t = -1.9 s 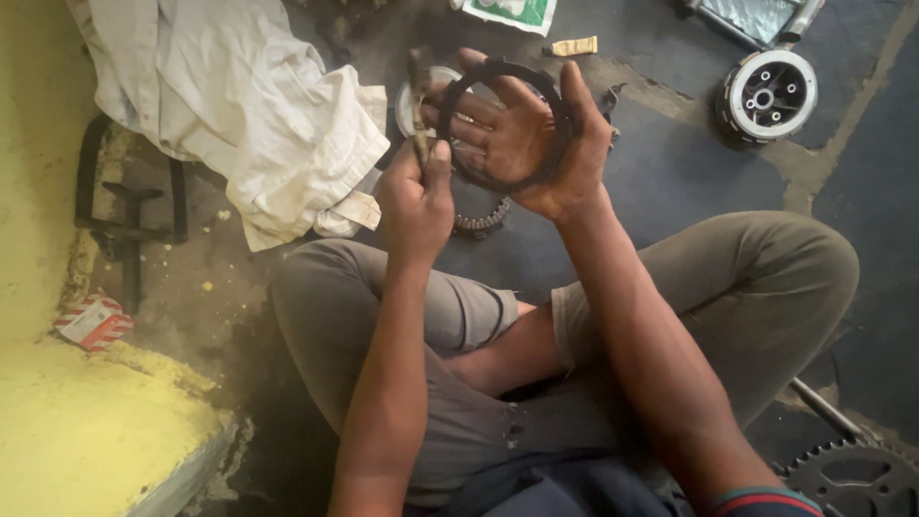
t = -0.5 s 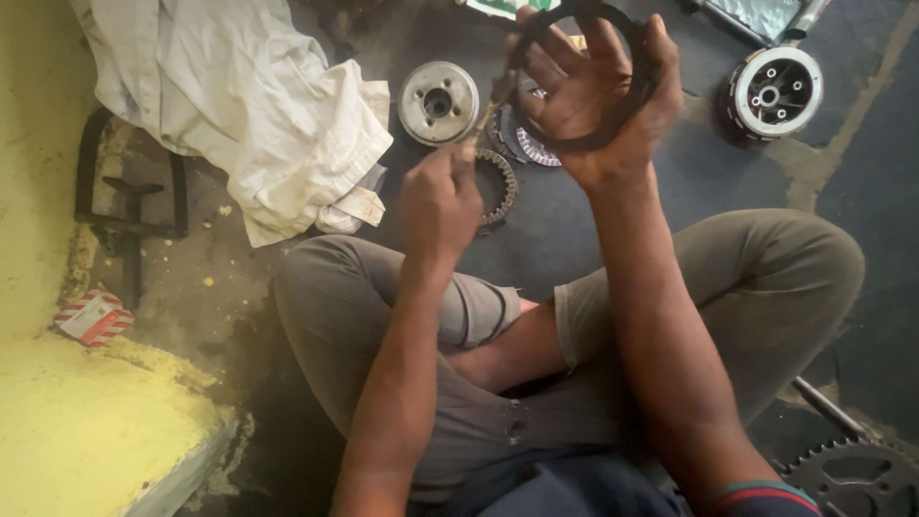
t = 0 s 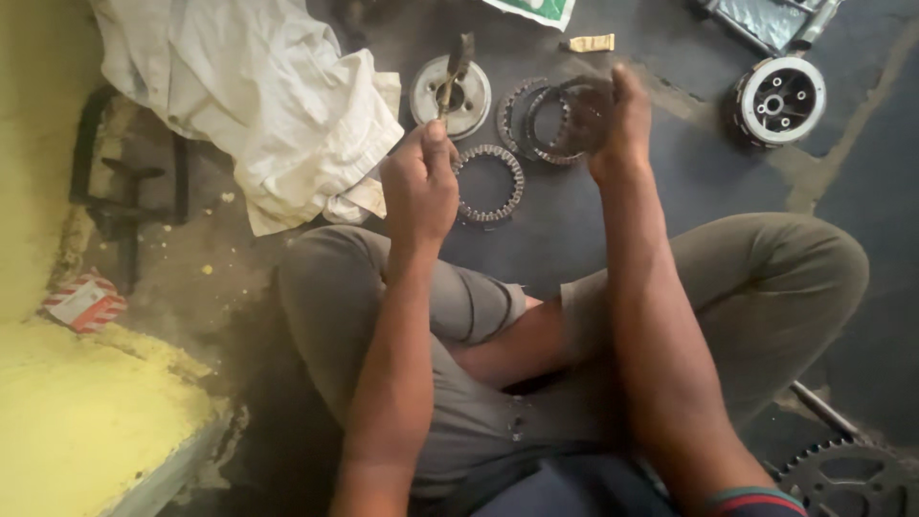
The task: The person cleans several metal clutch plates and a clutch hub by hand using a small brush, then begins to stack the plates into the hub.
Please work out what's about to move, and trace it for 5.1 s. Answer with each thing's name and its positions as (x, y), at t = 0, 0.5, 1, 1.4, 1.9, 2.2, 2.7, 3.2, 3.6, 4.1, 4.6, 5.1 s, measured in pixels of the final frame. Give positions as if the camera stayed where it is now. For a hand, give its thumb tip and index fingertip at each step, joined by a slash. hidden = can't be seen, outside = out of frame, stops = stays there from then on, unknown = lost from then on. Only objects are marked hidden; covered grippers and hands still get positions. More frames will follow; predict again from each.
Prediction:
small cleaning brush: (451, 86) (446, 82) (440, 78) (420, 71) (419, 84) (446, 79) (479, 120) (552, 154) (494, 111) (470, 99) stops
ribbed clutch friction plate: (487, 184) (476, 182) (477, 183) (470, 171) (471, 158) (500, 157) (523, 147) (587, 105) (607, 104) (543, 138) (561, 128) (555, 136)
left hand: (435, 123)/(450, 154) (429, 117)/(447, 147) (423, 112)/(444, 142) (421, 108)/(426, 138) (434, 124)/(430, 113) (450, 124)/(439, 99) (471, 138)/(470, 154) (524, 163)/(510, 189) (471, 134)/(474, 147) (454, 128)/(458, 144) stops
right hand: (622, 71)/(597, 75) (497, 150)/(500, 133) (511, 146)/(508, 138) (511, 141)/(510, 129) (546, 84)/(464, 96) (548, 86)/(471, 90) (552, 88)/(479, 67) (655, 55)/(577, 10) (675, 49)/(581, 10) (583, 66)/(496, 51) (611, 60)/(517, 44) (599, 66)/(503, 58)

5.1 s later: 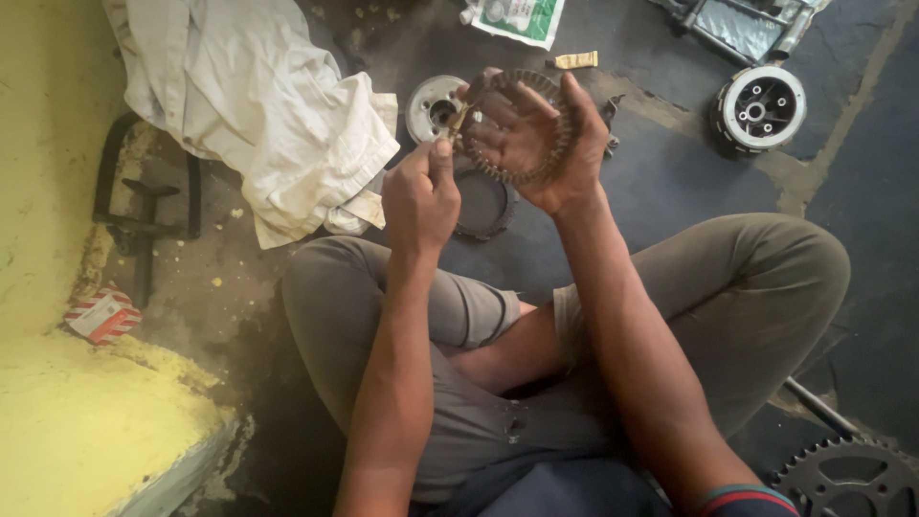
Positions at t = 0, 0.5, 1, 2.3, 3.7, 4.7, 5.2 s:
small cleaning brush: (458, 118) (467, 116) (463, 117) (537, 159) (468, 124) (513, 145) (503, 141)
ribbed clutch friction plate: (517, 126) (540, 106) (524, 115) (534, 112) (517, 123) (508, 130) (500, 133)
left hand: (443, 138)/(447, 156) (447, 139)/(452, 154) (445, 138)/(449, 158) (513, 169)/(509, 186) (451, 142)/(454, 164) (495, 158)/(484, 183) (485, 153)/(471, 179)
right hand: (575, 78)/(488, 75) (613, 68)/(531, 46) (587, 71)/(503, 58) (596, 72)/(518, 57) (571, 78)/(494, 70) (553, 82)/(486, 82) (540, 84)/(472, 88)

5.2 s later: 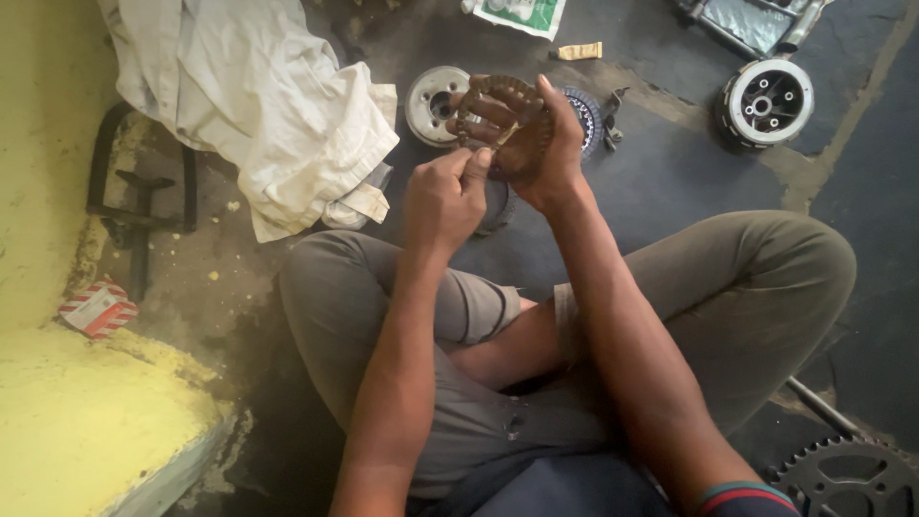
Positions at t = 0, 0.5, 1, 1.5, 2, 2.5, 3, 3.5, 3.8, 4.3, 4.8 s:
small cleaning brush: (507, 135) (465, 114) (500, 128) (537, 157) (462, 114) (500, 120) (414, 101) (442, 101) (456, 113) (523, 138) (544, 149)
ribbed clutch friction plate: (504, 126) (503, 133) (498, 134) (547, 102) (536, 109) (501, 130) (491, 121) (498, 135) (500, 135) (503, 134) (601, 82)
left hand: (488, 147)/(474, 173) (452, 135)/(455, 148) (481, 143)/(476, 166) (512, 165)/(495, 193) (446, 135)/(447, 148) (490, 143)/(484, 156) (443, 137)/(454, 145) (450, 137)/(440, 146) (451, 142)/(444, 161) (510, 162)/(497, 186) (524, 172)/(510, 196)
right hand: (546, 77)/(476, 80) (538, 81)/(463, 85) (547, 77)/(465, 85) (621, 58)/(535, 39) (603, 60)/(517, 49) (539, 80)/(472, 82) (583, 56)/(521, 60) (560, 76)/(461, 76) (565, 72)/(470, 68) (568, 71)/(484, 70) (684, 53)/(616, 10)

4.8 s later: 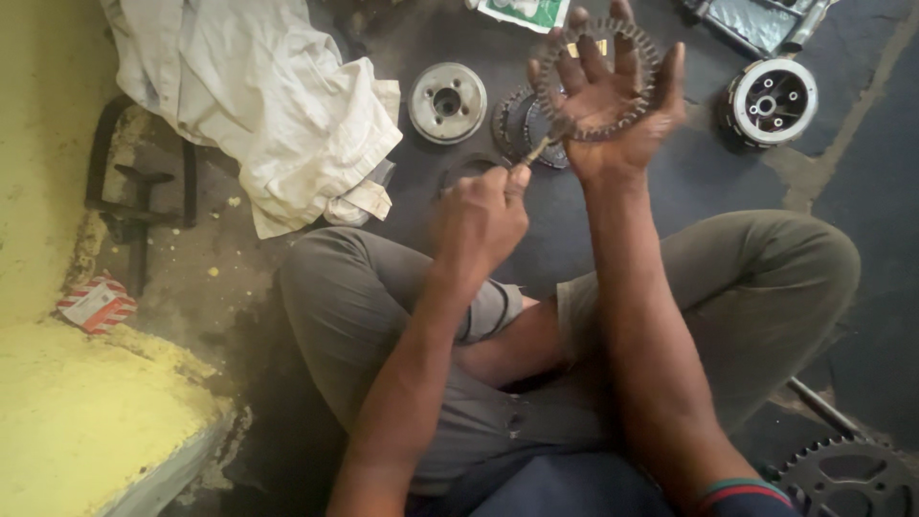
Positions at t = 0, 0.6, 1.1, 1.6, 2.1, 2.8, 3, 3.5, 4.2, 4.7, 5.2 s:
small cleaning brush: (541, 146) (455, 115) (434, 112) (432, 109) (446, 119) (452, 144) (434, 132) (442, 140) (445, 124) (430, 114) (489, 126)
ribbed clutch friction plate: (599, 79) (511, 139) (538, 131) (532, 112) (536, 108) (534, 110) (534, 110) (525, 108) stops
round silver clutch hub plate: (447, 102) (447, 102) (447, 102) (447, 102) (447, 102) (447, 102) (447, 102) (447, 102) (429, 102) (417, 89) (475, 114)
left hand: (522, 170)/(508, 194) (449, 143)/(445, 166) (431, 140)/(434, 168) (432, 138)/(437, 172) (447, 144)/(442, 173) (445, 169)/(429, 162) (432, 164)/(423, 169) (435, 164)/(431, 184) (433, 149)/(427, 159) (432, 137)/(422, 120) (471, 145)/(465, 146)
right hand: (683, 50)/(614, 7) (553, 68)/(475, 72) (598, 91)/(546, 88) (606, 97)/(582, 97) (553, 113)/(539, 96) (545, 105)/(526, 108) (539, 101)/(514, 117) (471, 160)/(475, 151) (485, 151)/(492, 145) (476, 141)/(481, 131) (537, 152)/(547, 142)

